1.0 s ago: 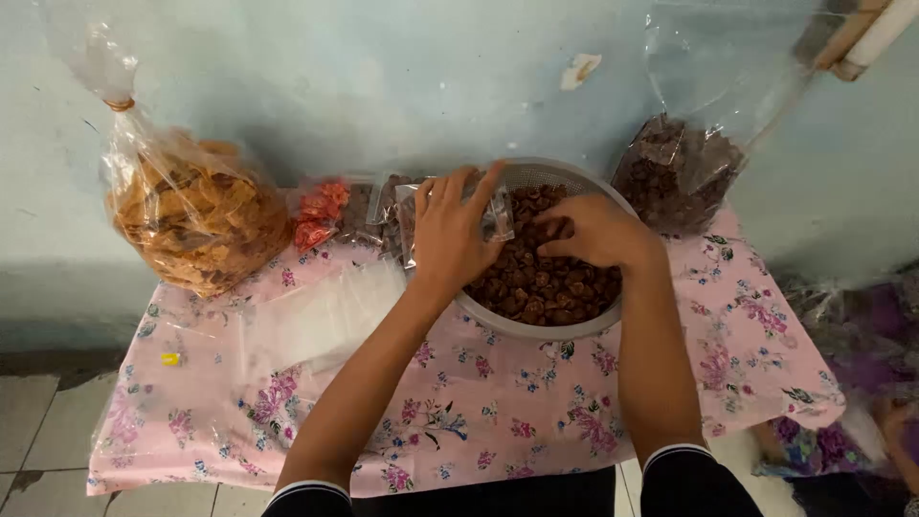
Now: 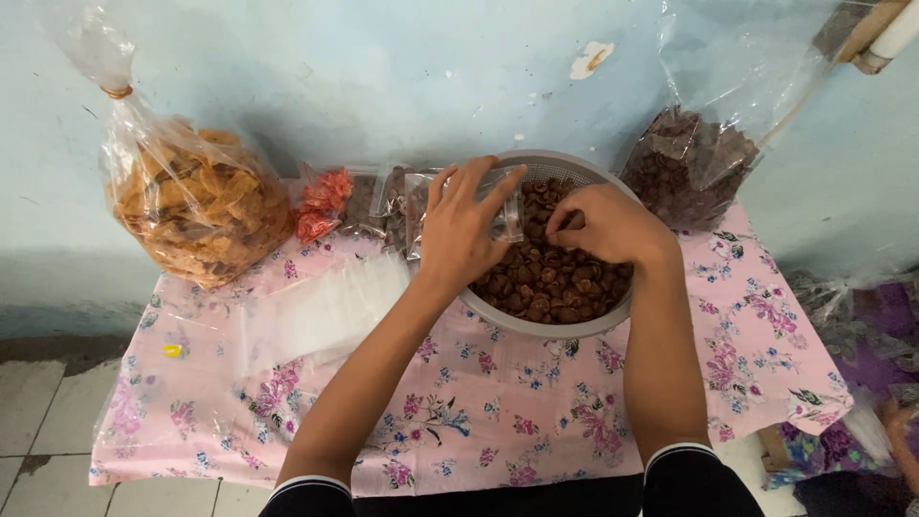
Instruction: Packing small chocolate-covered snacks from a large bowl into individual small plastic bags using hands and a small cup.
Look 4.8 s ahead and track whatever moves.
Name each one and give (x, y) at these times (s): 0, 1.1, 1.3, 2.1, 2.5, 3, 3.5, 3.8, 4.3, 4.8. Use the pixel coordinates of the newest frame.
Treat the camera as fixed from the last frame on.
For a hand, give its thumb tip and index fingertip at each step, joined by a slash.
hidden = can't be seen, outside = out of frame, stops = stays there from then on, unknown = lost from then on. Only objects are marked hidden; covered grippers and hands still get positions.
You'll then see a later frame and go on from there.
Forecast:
right hand: (542, 233)/(545, 228) (537, 201)/(525, 188) (539, 227)/(539, 211) (543, 235)/(542, 231) (540, 195)/(537, 199) (534, 218)/(535, 207) (538, 208)/(538, 197) (535, 213)/(538, 199) (530, 211)/(530, 199) (532, 258)/(527, 246)

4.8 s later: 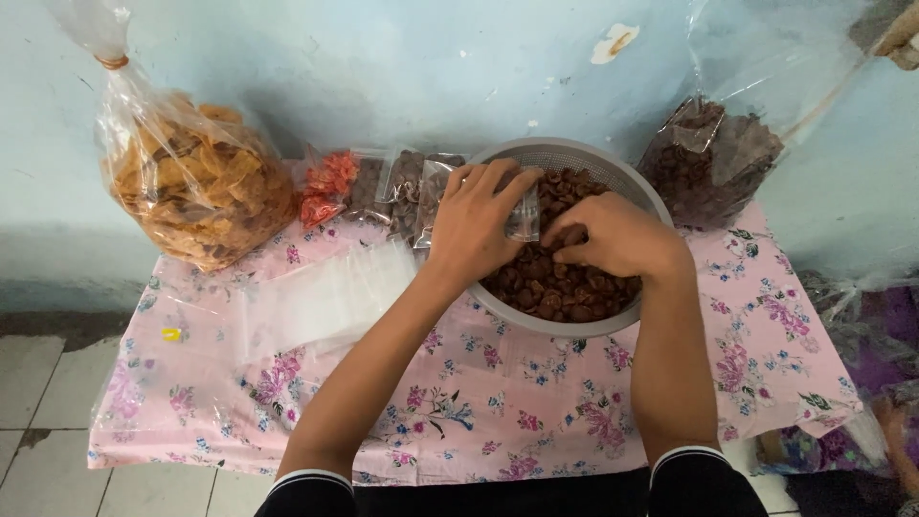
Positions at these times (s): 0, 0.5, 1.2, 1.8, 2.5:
right hand: (545, 253)/(539, 239) (554, 207)/(547, 202) (537, 235)/(531, 191) (551, 231)/(544, 211) (540, 248)/(524, 222)

